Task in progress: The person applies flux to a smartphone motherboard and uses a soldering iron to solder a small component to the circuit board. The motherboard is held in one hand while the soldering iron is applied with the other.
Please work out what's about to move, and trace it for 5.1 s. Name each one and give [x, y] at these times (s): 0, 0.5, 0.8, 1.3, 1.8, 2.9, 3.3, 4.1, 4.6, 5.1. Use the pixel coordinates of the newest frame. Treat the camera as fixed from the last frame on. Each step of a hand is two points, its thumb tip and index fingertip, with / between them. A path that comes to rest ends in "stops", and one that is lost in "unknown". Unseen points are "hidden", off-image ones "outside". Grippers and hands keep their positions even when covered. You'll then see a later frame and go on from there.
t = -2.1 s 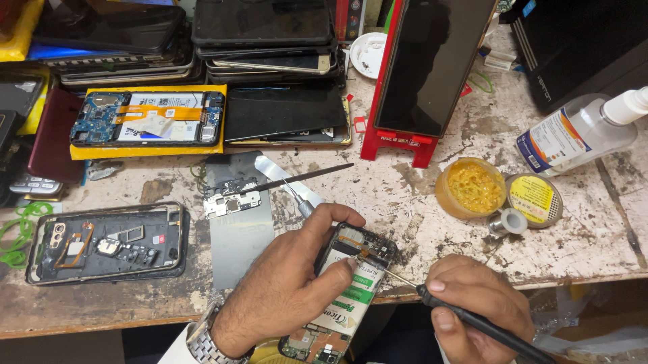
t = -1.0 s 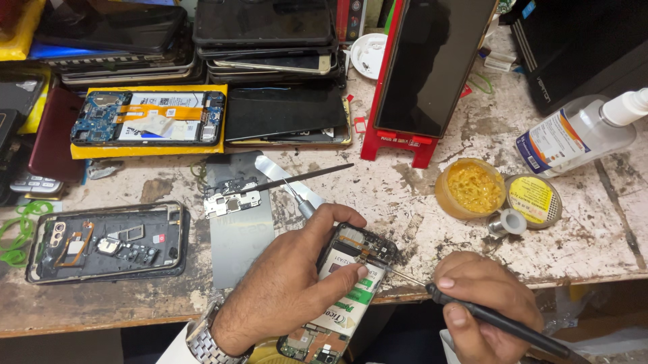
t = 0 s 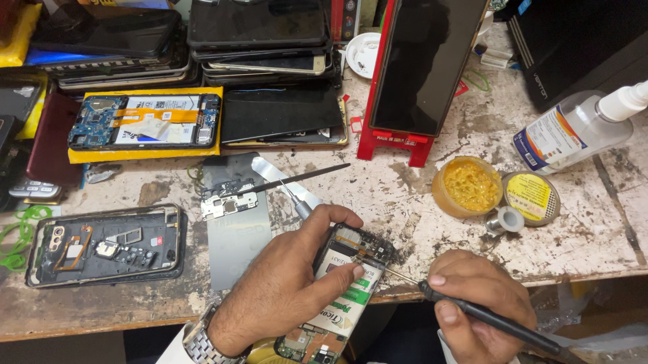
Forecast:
black soldering iron: [478, 310] [481, 314] [487, 316] [544, 355] [489, 318] [475, 320] [477, 320] [487, 317] [481, 319] [479, 317]
right hand: [442, 301]/[444, 277] [446, 302]/[447, 278] [454, 301]/[455, 279] [517, 336]/[519, 312] [446, 304]/[456, 287] [432, 307]/[437, 287] [432, 306]/[440, 288] [446, 307]/[453, 287] [434, 306]/[443, 285] [435, 303]/[444, 284]

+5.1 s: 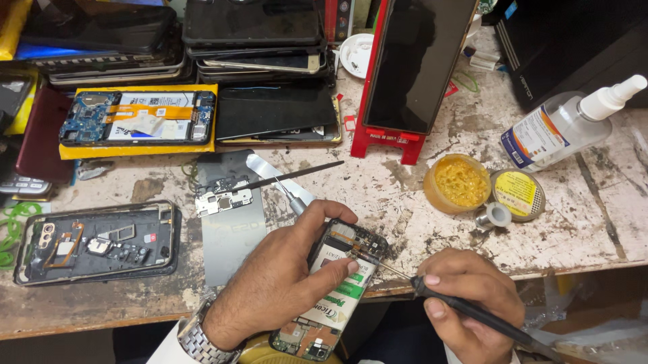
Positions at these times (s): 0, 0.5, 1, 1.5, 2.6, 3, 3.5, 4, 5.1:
left hand: [355, 262]/[352, 216] [349, 267]/[350, 216] [354, 269]/[352, 222] [344, 272]/[346, 219] [347, 271]/[345, 222] stops
right hand: [427, 297]/[435, 278] [439, 301]/[447, 281] [447, 296]/[454, 274] [428, 294]/[433, 276] [425, 296]/[432, 280] stops

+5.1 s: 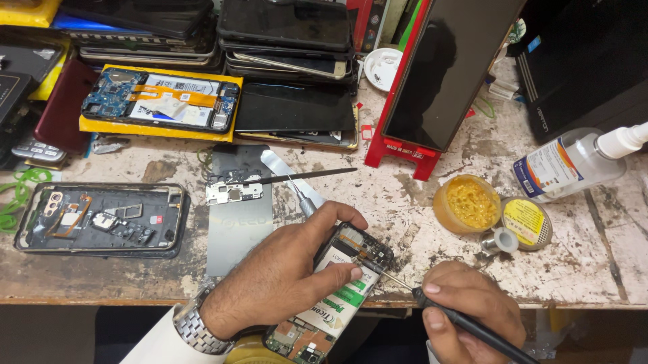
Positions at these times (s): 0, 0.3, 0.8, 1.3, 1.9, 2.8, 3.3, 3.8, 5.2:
black soldering iron: [468, 325] [467, 324] [467, 325] [465, 326] [465, 326] [465, 325] [471, 325] [481, 326] [464, 317]
left hand: [361, 273]/[360, 225] [358, 273]/[357, 225] [358, 272]/[359, 224] [355, 272]/[360, 223] [354, 268]/[360, 223] [354, 268]/[356, 225] [355, 268]/[356, 222] [358, 268]/[363, 219] [342, 281]/[348, 228]
right hand: [429, 304]/[436, 289] [427, 304]/[438, 289] [429, 306]/[439, 290] [426, 305]/[435, 289] [428, 305]/[437, 289] [428, 304]/[436, 288] [433, 307]/[440, 288] [449, 311]/[455, 295] [441, 303]/[443, 285]

